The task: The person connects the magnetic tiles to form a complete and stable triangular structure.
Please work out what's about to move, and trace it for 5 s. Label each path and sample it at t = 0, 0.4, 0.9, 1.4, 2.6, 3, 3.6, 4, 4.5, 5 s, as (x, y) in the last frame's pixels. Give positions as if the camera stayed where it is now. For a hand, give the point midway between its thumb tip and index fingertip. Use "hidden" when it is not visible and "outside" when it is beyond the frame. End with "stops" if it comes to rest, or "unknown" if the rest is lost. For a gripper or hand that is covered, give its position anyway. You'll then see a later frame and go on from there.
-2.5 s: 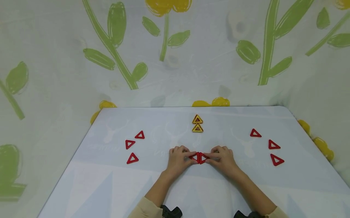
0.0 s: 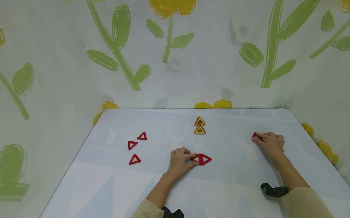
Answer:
red and yellow triangular magnetic tile: (257, 137) (252, 141) (248, 144) (242, 150) (226, 160) (219, 162) (214, 162) (213, 162) (213, 163) (212, 165)
right hand: (255, 136) (251, 141) (247, 145) (240, 152) (225, 161) (217, 163) (212, 164) (212, 164) (223, 162) (240, 159)

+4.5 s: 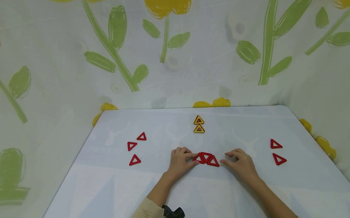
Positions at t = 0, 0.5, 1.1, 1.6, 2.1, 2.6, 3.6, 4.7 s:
red and yellow triangular magnetic tile: (213, 161) (212, 164) (211, 164) (212, 164) (211, 165) (210, 166) (208, 168) (209, 170)
red and yellow triangular magnetic tile: (279, 159) (279, 159) (279, 159) (279, 160) (277, 159) (266, 159) (240, 158) (217, 159)
right hand: (223, 160) (239, 157) (262, 158) (282, 160) (280, 161) (269, 161) (242, 161) (218, 162)

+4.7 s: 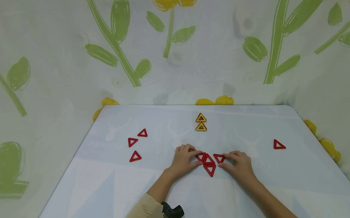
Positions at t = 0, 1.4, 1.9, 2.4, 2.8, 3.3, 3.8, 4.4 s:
red and yellow triangular magnetic tile: (219, 158) (215, 156) (214, 155) (213, 155) (211, 155) (208, 156) (209, 157) hidden
right hand: (220, 161) (218, 159) (217, 157) (215, 158) (212, 158) (210, 160) (208, 162) (207, 166)

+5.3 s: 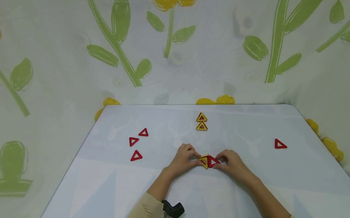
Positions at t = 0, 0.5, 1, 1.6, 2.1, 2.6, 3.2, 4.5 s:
red and yellow triangular magnetic tile: (203, 161) (203, 161) (203, 160) (204, 161) (204, 160) (204, 154) (202, 144) (202, 136)
left hand: (201, 162) (200, 162) (200, 162) (200, 162) (200, 161) (199, 157) (197, 147) (194, 139)
right hand: (214, 164) (214, 164) (213, 162) (211, 160) (208, 161) (207, 157) (205, 147) (212, 138)

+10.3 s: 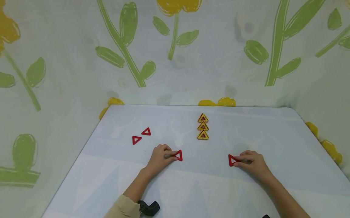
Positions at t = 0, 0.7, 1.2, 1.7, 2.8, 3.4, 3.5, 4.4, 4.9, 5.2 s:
red triangular magnetic tile: (233, 160) (224, 160) (219, 161) (214, 160) (207, 159) stops
red triangular magnetic tile: (178, 156) (185, 156) (191, 157) (197, 158) stops
left hand: (176, 157) (183, 156) (188, 158) (194, 159) (194, 156) (171, 148) (168, 147) (136, 141) stops
right hand: (235, 162) (226, 162) (221, 162) (215, 162) (209, 160) stops

